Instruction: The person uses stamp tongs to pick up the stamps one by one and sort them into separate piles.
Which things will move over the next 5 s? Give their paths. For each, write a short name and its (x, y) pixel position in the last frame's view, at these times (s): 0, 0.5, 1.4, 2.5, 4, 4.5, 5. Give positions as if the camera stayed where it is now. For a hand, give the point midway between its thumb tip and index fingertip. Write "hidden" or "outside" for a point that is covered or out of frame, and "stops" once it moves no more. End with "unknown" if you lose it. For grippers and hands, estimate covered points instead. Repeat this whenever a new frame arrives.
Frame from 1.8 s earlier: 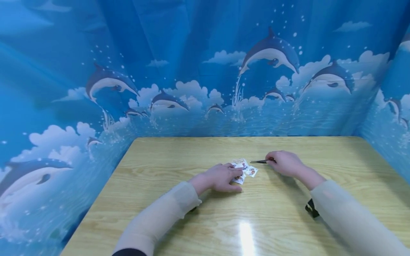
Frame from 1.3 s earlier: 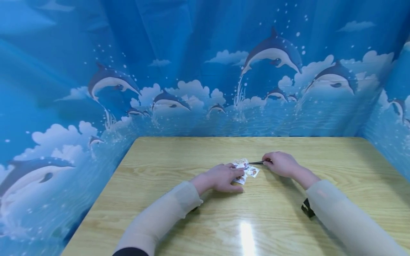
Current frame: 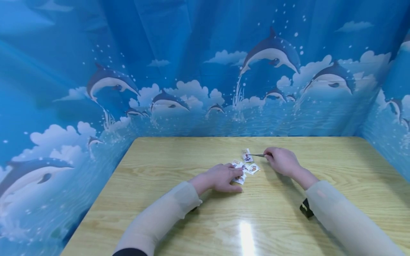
metal stamp tongs: (259, 155) (265, 156) (292, 170) (293, 172) (286, 165) (264, 164) (254, 170)
white illustrated postage stamp: (247, 156) (253, 155) (277, 168) (277, 171) stops
right hand: (265, 156) (272, 157) (299, 172) (299, 174) (292, 167) (269, 165) (259, 172)

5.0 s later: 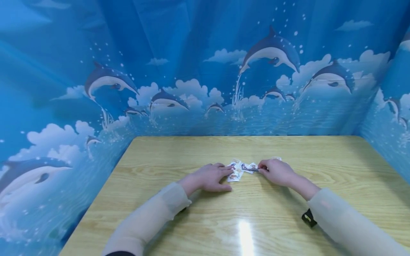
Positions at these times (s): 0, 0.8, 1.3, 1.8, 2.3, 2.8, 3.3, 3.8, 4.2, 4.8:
metal stamp tongs: (253, 169) (249, 170) (249, 168) (259, 165) (270, 186) (269, 185) (267, 182) (272, 191) (267, 194) (270, 188)
white illustrated postage stamp: (237, 168) (237, 168) (236, 165) (241, 162) (251, 186) stops
left hand: (233, 180) (233, 180) (233, 179) (233, 175) (241, 191) (245, 199) (245, 200) (248, 193) (248, 194) (245, 200)
right hand: (258, 171) (254, 170) (255, 168) (265, 166) (277, 187) (275, 186) (274, 185) (278, 192) (272, 194) (276, 189)

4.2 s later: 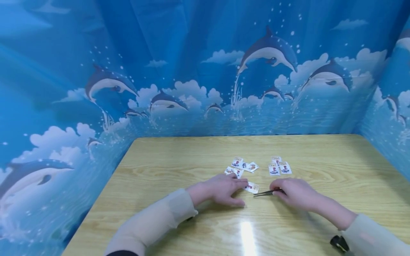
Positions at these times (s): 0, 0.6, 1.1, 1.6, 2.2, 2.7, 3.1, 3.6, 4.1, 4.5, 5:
metal stamp tongs: (266, 193) (269, 187) (268, 182) (273, 185) (266, 181) (266, 178) (265, 180) (267, 181) (264, 176) stops
left hand: (248, 194) (244, 199) (248, 203) (242, 197) (246, 204) stops
right hand: (271, 193) (275, 188) (274, 184) (279, 186) (273, 183) (272, 180) (271, 181) (273, 184) (269, 178) stops

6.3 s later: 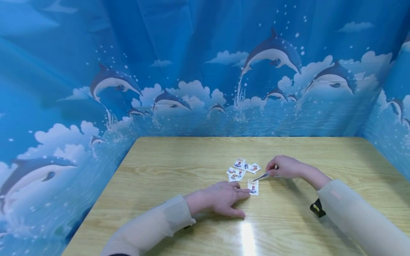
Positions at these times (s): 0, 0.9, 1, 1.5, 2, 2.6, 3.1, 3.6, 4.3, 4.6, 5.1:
metal stamp tongs: (263, 176) (270, 170) (273, 170) (290, 167) (295, 165) (295, 165) (291, 163) (273, 167) (266, 170) (263, 166) (257, 159)
white illustrated postage stamp: (253, 187) (260, 181) (263, 180) (279, 179) (285, 177) stops
left hand: (249, 206) (249, 203) (250, 202) (253, 195) (257, 196) (256, 197) (248, 193) (233, 183) (239, 173) stops
right hand: (267, 175) (276, 169) (278, 168) (296, 166) (299, 162) (299, 162) (296, 161) (279, 167) (271, 171) (268, 166) (261, 159)

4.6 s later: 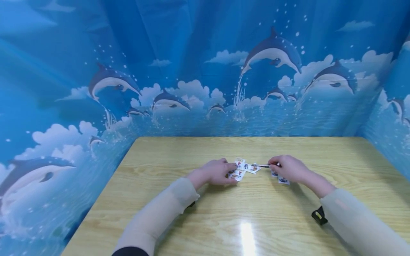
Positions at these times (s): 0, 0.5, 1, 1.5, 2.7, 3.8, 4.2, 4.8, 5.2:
metal stamp tongs: (263, 166) (256, 159) (254, 158) (254, 157) (253, 161) (258, 154) (267, 152) (284, 160) (296, 166)
white illustrated postage stamp: (240, 164) (240, 164) (240, 164) (240, 162) (241, 164) (244, 159) (251, 154) (267, 162) (277, 168)
left hand: (238, 175) (239, 175) (239, 175) (238, 175) (238, 176) (238, 176) (241, 175) (248, 178) (249, 179)
right hand: (268, 167) (261, 159) (256, 156) (258, 156) (257, 160) (263, 155) (272, 153) (291, 161) (302, 167)

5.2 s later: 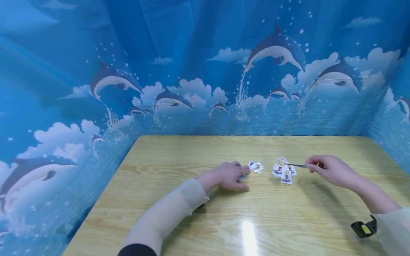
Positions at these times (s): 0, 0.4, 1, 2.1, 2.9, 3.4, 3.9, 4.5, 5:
metal stamp tongs: (299, 166) (309, 176) (317, 177) (311, 173) (305, 170) (285, 169) (267, 170) (258, 166) (255, 166)
white illustrated postage stamp: (279, 168) (290, 180) (299, 184) stops
right hand: (305, 167) (317, 178) (324, 178) (318, 174) (311, 170) (291, 169) (273, 171) (261, 166) (259, 166)

